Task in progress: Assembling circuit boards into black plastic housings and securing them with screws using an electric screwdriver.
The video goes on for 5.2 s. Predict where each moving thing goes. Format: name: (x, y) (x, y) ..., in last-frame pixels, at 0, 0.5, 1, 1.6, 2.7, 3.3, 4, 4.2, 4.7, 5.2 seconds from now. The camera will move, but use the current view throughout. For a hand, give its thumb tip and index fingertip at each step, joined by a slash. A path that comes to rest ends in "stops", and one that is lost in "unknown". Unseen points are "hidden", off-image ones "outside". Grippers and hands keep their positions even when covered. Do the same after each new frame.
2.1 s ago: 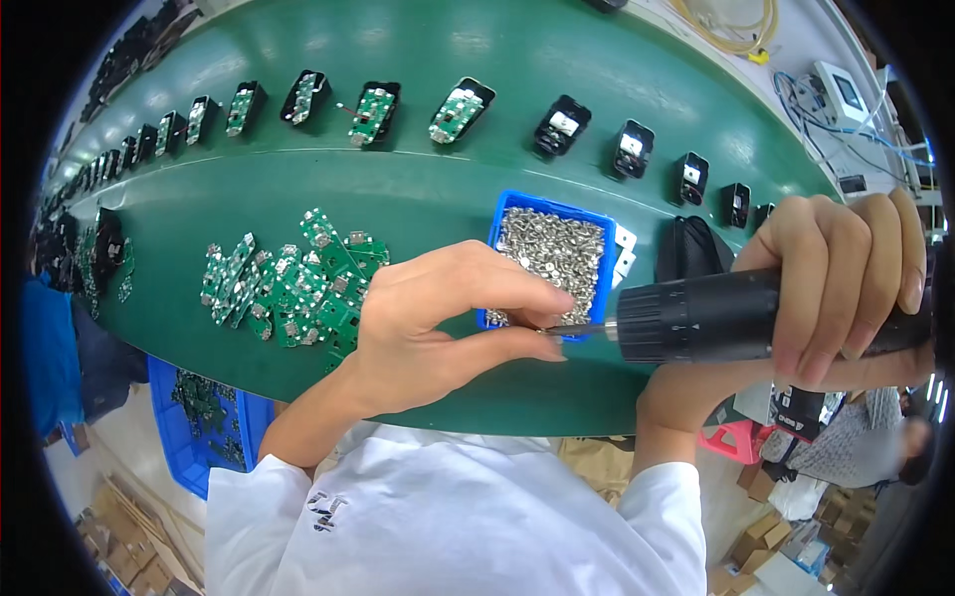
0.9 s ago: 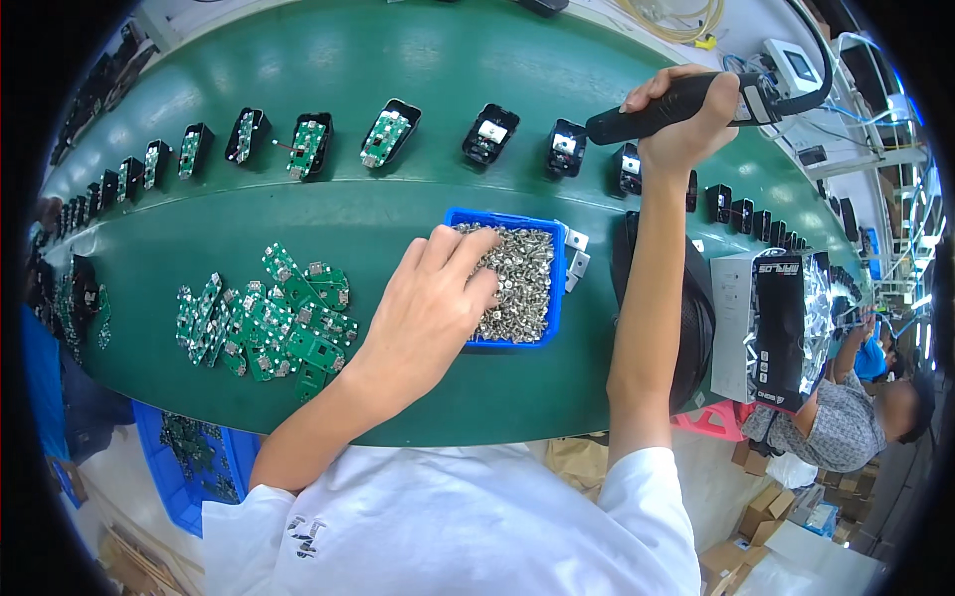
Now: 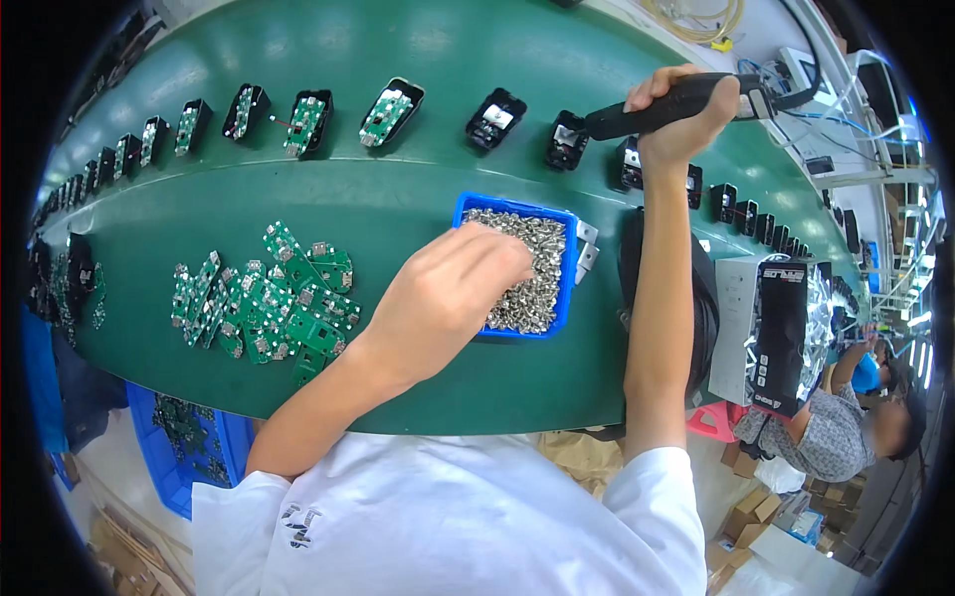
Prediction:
black electric screwdriver: (675, 103) (739, 329) (721, 316) (737, 146) (699, 143) (694, 137) (794, 276) (802, 288) (787, 295) (787, 187)
left hand: (518, 282)/(521, 268) (556, 356)/(574, 332) (562, 359)/(575, 329) (510, 281)/(509, 265) (511, 273)/(518, 265) (501, 270)/(510, 248) (510, 319)/(521, 300) (551, 324)/(560, 302) (587, 323)/(589, 291) (522, 280)/(529, 266)
right hand: (737, 90)/(683, 77) (906, 370)/(890, 305) (917, 389)/(888, 305) (797, 131)/(745, 113) (770, 138)/(691, 104) (758, 125)/(695, 104) (888, 280)/(866, 260) (895, 297)/(870, 274) (897, 342)/(881, 290) (856, 205)/(807, 159)

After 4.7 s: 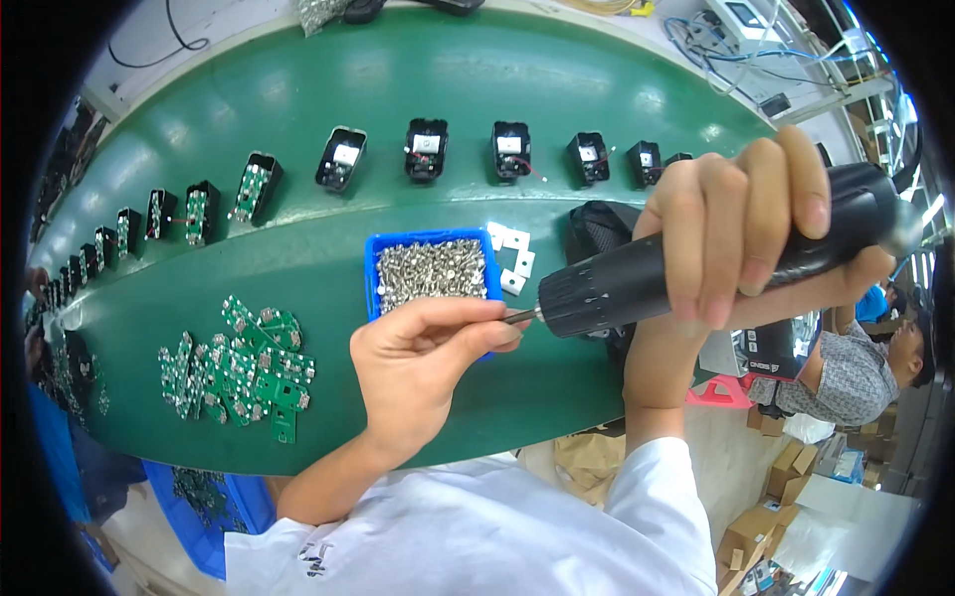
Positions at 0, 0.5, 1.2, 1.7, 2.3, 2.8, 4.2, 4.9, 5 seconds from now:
black electric screwdriver: (701, 261) (705, 130) (681, 109) (661, 122) (719, 278) (720, 319) (715, 123) (711, 117) (728, 118)
left hand: (500, 340)/(491, 309) (440, 309)/(439, 295) (434, 304)/(442, 291) (419, 293)/(429, 274) (482, 338)/(494, 317) (524, 378)/(532, 345) (459, 300)/(469, 281) (482, 314)/(489, 296) (485, 315)/(485, 294)
right hand: (878, 278)/(832, 217) (793, 124)/(719, 91) (726, 74)/(679, 77) (710, 99)/(657, 97) (904, 268)/(857, 208) (903, 350)/(870, 281) (753, 89)/(723, 98) (765, 82)/(731, 86) (804, 89)/(748, 73)

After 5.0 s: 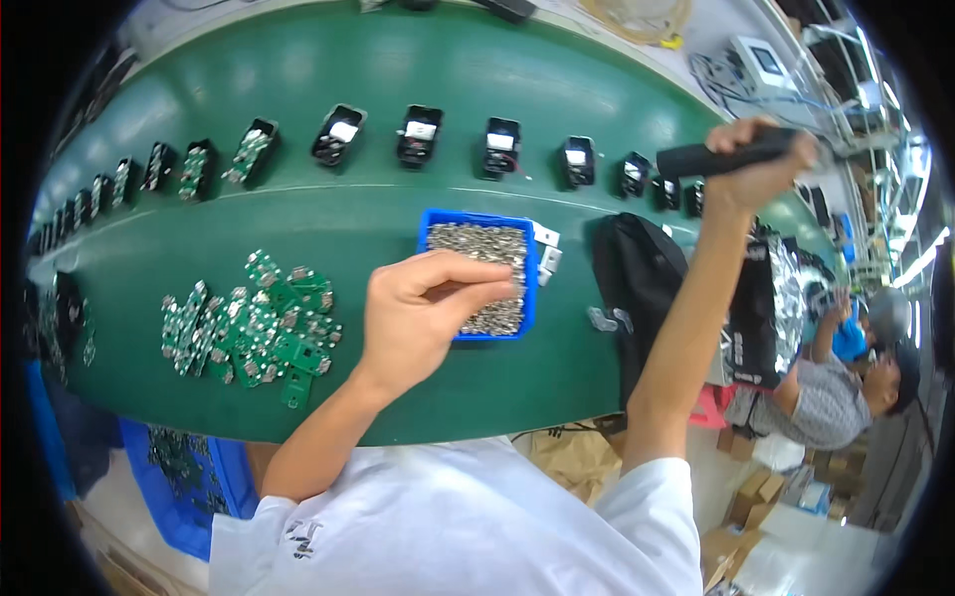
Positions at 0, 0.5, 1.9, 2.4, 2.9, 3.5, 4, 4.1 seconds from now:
black electric screwdriver: (731, 153) (727, 341) (739, 299) (739, 299) (726, 300) (727, 299) (688, 309) (695, 290)
green circuit board: hidden hidden hidden hidden hidden hidden (312, 230) (351, 254)
small silver screw: hidden (535, 360) (584, 285) (587, 285) (583, 289) (591, 284) (562, 294) (581, 280)
left hand: (497, 296)/(500, 277) (522, 386)/(521, 354) (287, 124)/(302, 110) (305, 103)/(320, 95) (305, 109)/(324, 102) (284, 238)/(281, 230) (301, 264)/(287, 250) (317, 250)/(307, 237)
right hand: (806, 141)/(758, 119) (879, 406)/(865, 343) (886, 377)/(858, 323) (884, 373)/(850, 320) (887, 379)/(846, 327) (894, 365)/(843, 314) (886, 391)/(768, 320) (907, 369)/(748, 285)

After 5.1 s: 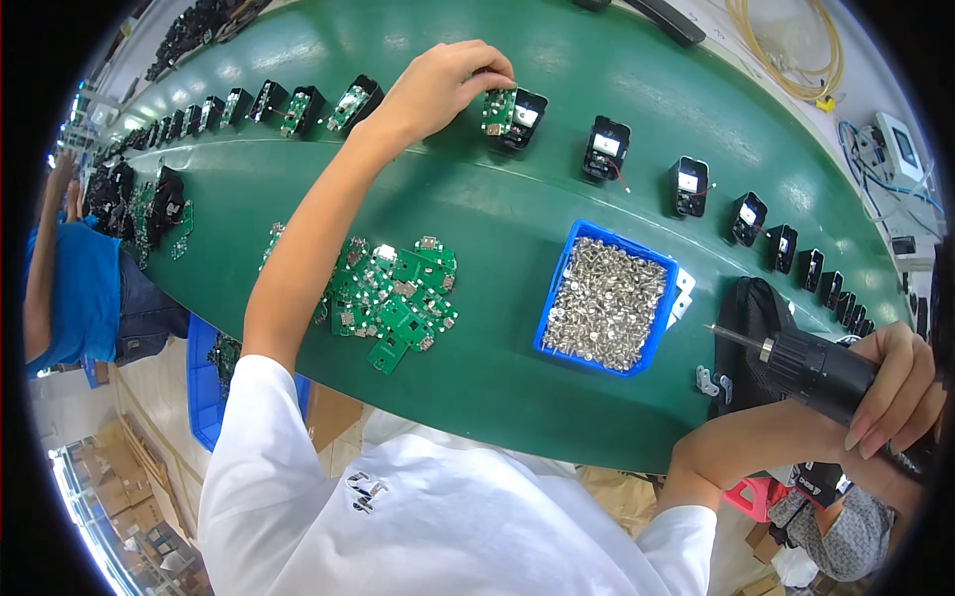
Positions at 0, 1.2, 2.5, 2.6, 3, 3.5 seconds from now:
green circuit board: hidden (467, 229) (603, 171) (601, 165) (578, 169) (577, 149)
left hand: (502, 80)/(505, 76) (428, 264)/(421, 253) (605, 145)/(606, 138) (601, 138)/(603, 132) (582, 139)/(584, 135) (536, 142)/(542, 129)

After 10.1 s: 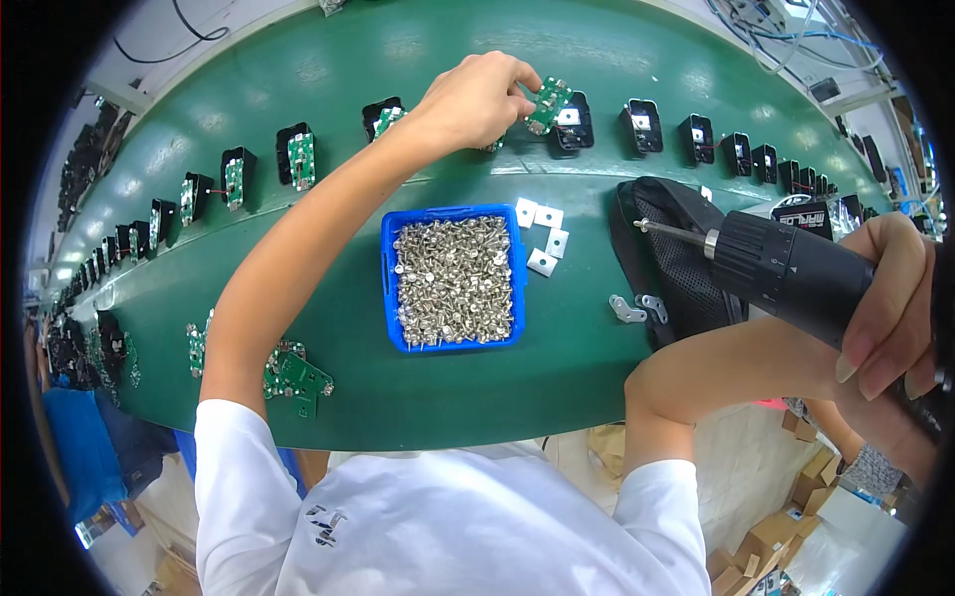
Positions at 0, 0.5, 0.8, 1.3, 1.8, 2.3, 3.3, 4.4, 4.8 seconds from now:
black electric screwdriver: (813, 286) (738, 77) (675, 59) (645, 56) (625, 70) (645, 79) (767, 124) (895, 240) (915, 225)
green circuit board: (548, 104) (533, 113) (532, 110) (528, 109) (489, 99) (493, 106) (511, 102) (717, 78) (717, 78)
small silver screw: (642, 223) (583, 108) hidden hidden hidden hidden hidden hidden hidden
left hand: (523, 104)/(527, 92) (510, 110)/(516, 101) (513, 111)/(519, 101) (506, 113)/(513, 102) (472, 103)/(481, 91) (482, 105)/(490, 94) (494, 109)/(501, 100) (447, 298)/(447, 293) (434, 301)/(432, 290)

